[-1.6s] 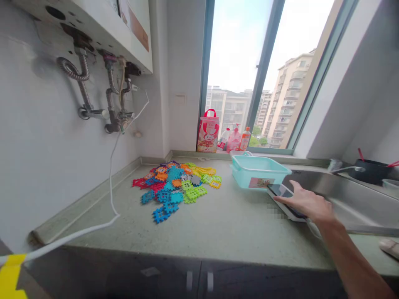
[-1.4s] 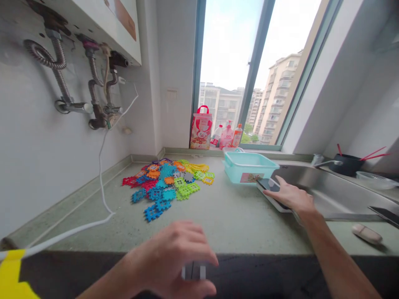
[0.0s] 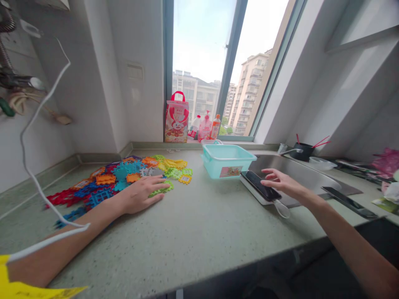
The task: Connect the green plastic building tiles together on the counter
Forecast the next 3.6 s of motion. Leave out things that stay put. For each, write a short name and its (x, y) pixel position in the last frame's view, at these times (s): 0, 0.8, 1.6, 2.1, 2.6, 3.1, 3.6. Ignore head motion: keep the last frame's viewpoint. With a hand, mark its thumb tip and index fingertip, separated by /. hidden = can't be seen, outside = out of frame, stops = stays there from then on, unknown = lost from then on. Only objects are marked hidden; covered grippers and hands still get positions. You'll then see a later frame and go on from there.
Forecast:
right hand: (260, 180)/(259, 173) (272, 194)/(259, 180) (265, 170)/(257, 173) (264, 172)/(257, 179) (280, 176)/(274, 187) (270, 180)/(258, 176) (269, 181)/(258, 181)

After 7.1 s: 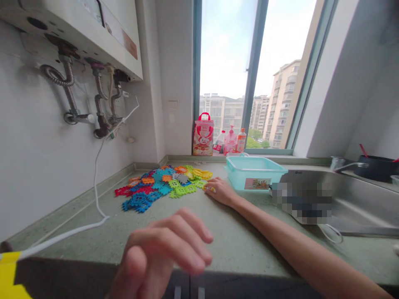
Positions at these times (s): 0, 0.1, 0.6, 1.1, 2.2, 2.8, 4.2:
lime green plastic building tiles: (185, 189) (185, 189) (185, 189) (185, 189) (185, 189) (190, 193) (191, 198)
yellow plastic frame tile: (212, 189) (212, 190) (212, 191) (215, 183) (214, 181) hidden hidden
left hand: (169, 225)/(218, 229) (199, 196)/(214, 197) (181, 184)/(188, 183) (177, 180)/(179, 177) (169, 179)/(166, 180) (180, 193)/(176, 191) (177, 200)/(179, 192)
right hand: (206, 191)/(206, 190) (207, 192)/(208, 191) (213, 193)/(208, 191) (217, 189)/(209, 180) (217, 189)/(212, 184) (211, 191)/(205, 188) (203, 198)/(203, 195)

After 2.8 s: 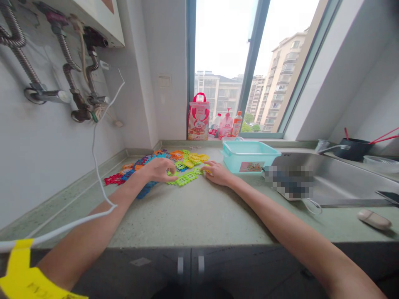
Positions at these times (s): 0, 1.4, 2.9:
lime green plastic building tiles: (186, 177) (187, 181) (194, 182)
left hand: (175, 177)/(172, 175) (173, 184)/(175, 177) (186, 188)/(190, 180)
right hand: (206, 174)/(200, 171) (199, 181)/(198, 178) (203, 181)/(199, 176)

